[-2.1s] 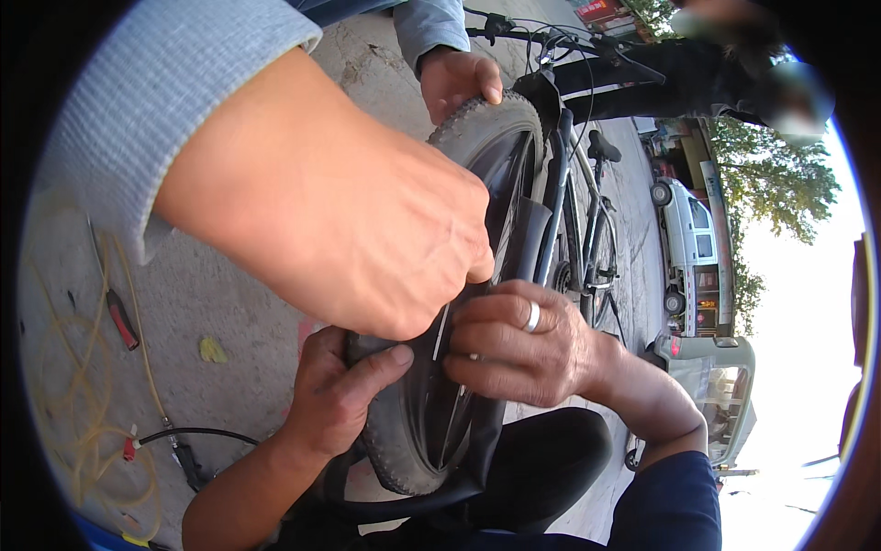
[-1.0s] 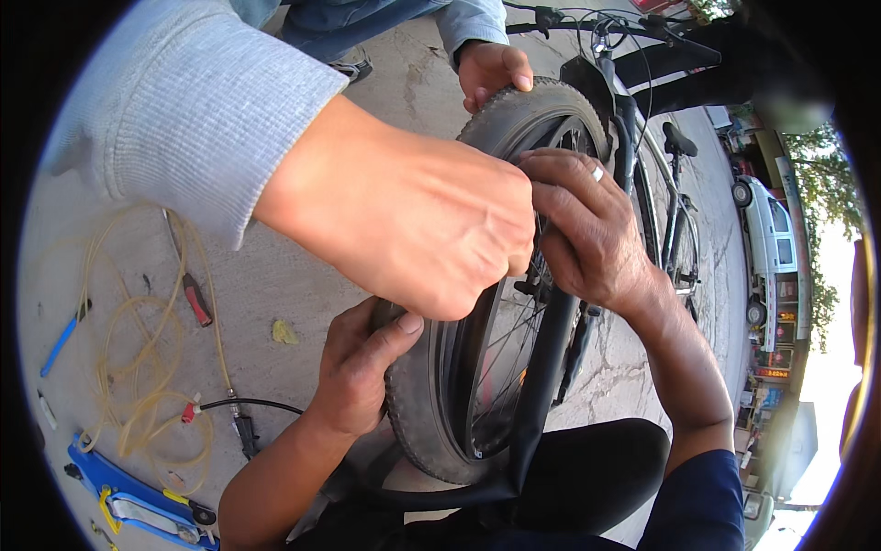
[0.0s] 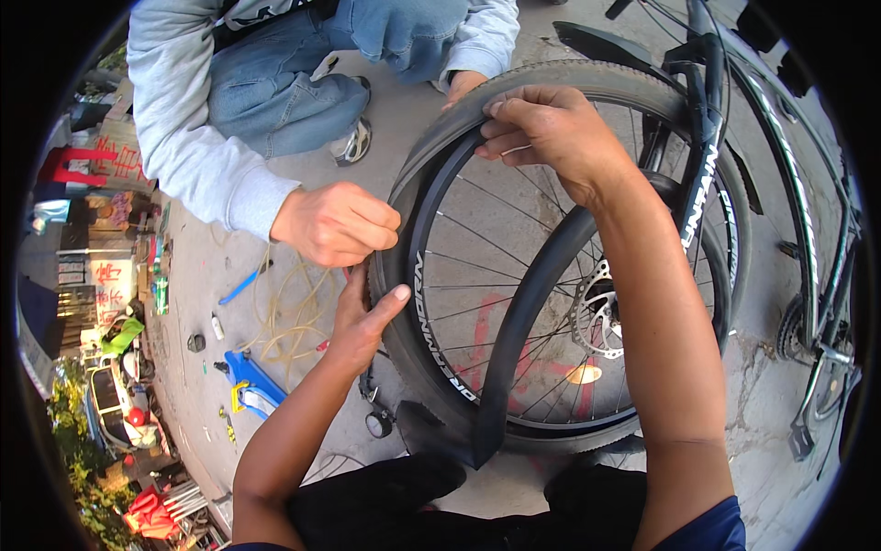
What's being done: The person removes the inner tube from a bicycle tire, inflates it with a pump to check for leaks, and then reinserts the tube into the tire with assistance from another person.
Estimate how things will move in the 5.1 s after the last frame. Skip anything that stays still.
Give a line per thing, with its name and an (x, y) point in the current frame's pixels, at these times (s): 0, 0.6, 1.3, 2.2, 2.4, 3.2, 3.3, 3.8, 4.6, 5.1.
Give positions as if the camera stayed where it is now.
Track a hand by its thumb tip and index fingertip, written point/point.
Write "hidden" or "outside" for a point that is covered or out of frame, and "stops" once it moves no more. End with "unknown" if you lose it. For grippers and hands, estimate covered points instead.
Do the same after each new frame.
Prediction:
bicycle front wheel with black tire: (557, 259) (559, 250) (563, 247) (563, 250) (568, 252) (573, 257) (573, 259) (577, 256) (563, 253) (572, 249)
left hand: (405, 290)/(391, 253) (383, 309)/(385, 278) (379, 319)/(386, 284) (382, 316)/(372, 259) (383, 314)/(357, 247) (390, 312)/(353, 245) (392, 312)/(354, 246) (392, 315)/(359, 243) stops
right hand: (493, 103)/(485, 113) (463, 124)/(457, 115) (478, 130)/(460, 99) (437, 173)/(414, 160) (432, 158)/(416, 158) (470, 135)/(429, 158) (490, 118)/(445, 137) (453, 237)/(400, 234) (479, 187)/(414, 206) (559, 110)/(494, 91)

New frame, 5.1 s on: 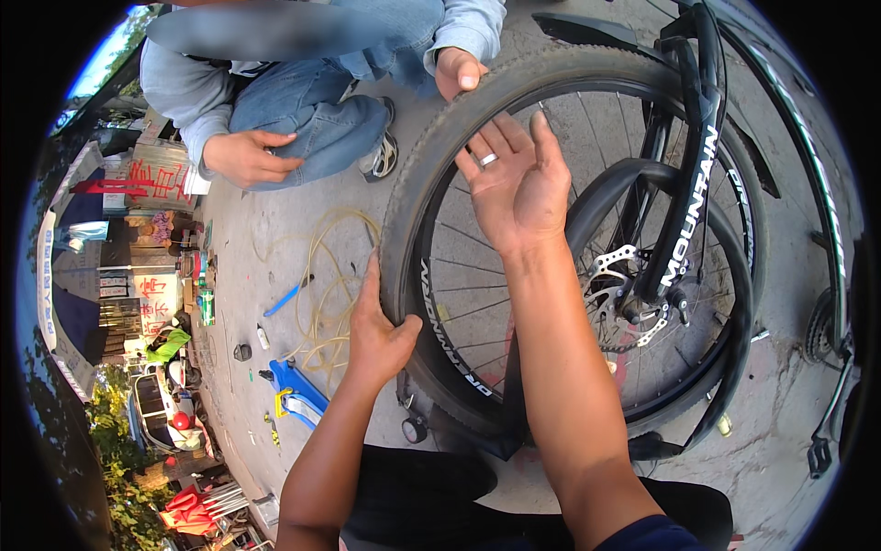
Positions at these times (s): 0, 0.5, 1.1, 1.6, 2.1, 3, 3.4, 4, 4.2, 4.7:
bicycle front wheel with black tire: (571, 248) (570, 252) (568, 254) (568, 258) (569, 252) (575, 256) (569, 261) (572, 257) (566, 260) (563, 267)
left hand: (407, 315)/(374, 251) (388, 280)/(386, 253) (390, 273)/(385, 247) (392, 277)/(387, 251) (393, 284)/(384, 255) (390, 282)/(388, 256) (395, 290)/(387, 260) (388, 279)/(397, 264) (389, 278)/(399, 263) (389, 271)/(405, 257)
right hand: (537, 112)/(477, 103) (438, 225)/(410, 233) (421, 303)/(409, 324) (440, 235)/(419, 263) (478, 154)/(438, 170) (419, 299)/(412, 317) (461, 187)/(422, 209) (518, 131)/(473, 129) (479, 179)/(436, 188) (421, 285)/(416, 312)

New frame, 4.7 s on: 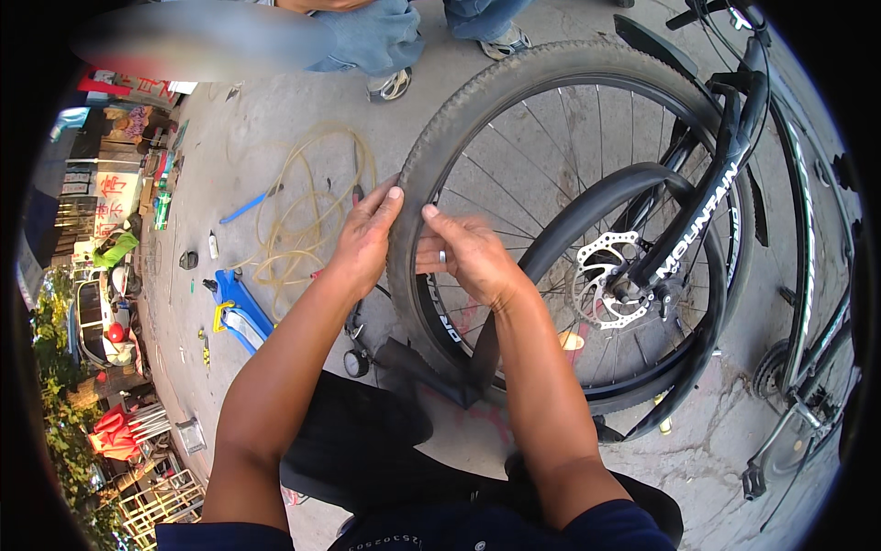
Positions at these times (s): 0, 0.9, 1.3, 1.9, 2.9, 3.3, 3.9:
left hand: (394, 186)/(407, 179) (391, 187)/(406, 182) (387, 186)/(401, 179) (387, 205)/(398, 204) (393, 189)/(398, 198) (387, 192)/(394, 196) (378, 185)/(394, 191)
right hand: (425, 208)/(406, 236) (450, 180)/(412, 192) (390, 276)/(411, 291) (461, 167)/(421, 195) (407, 274)/(410, 287) (397, 280)/(410, 293) (525, 162)/(479, 185)

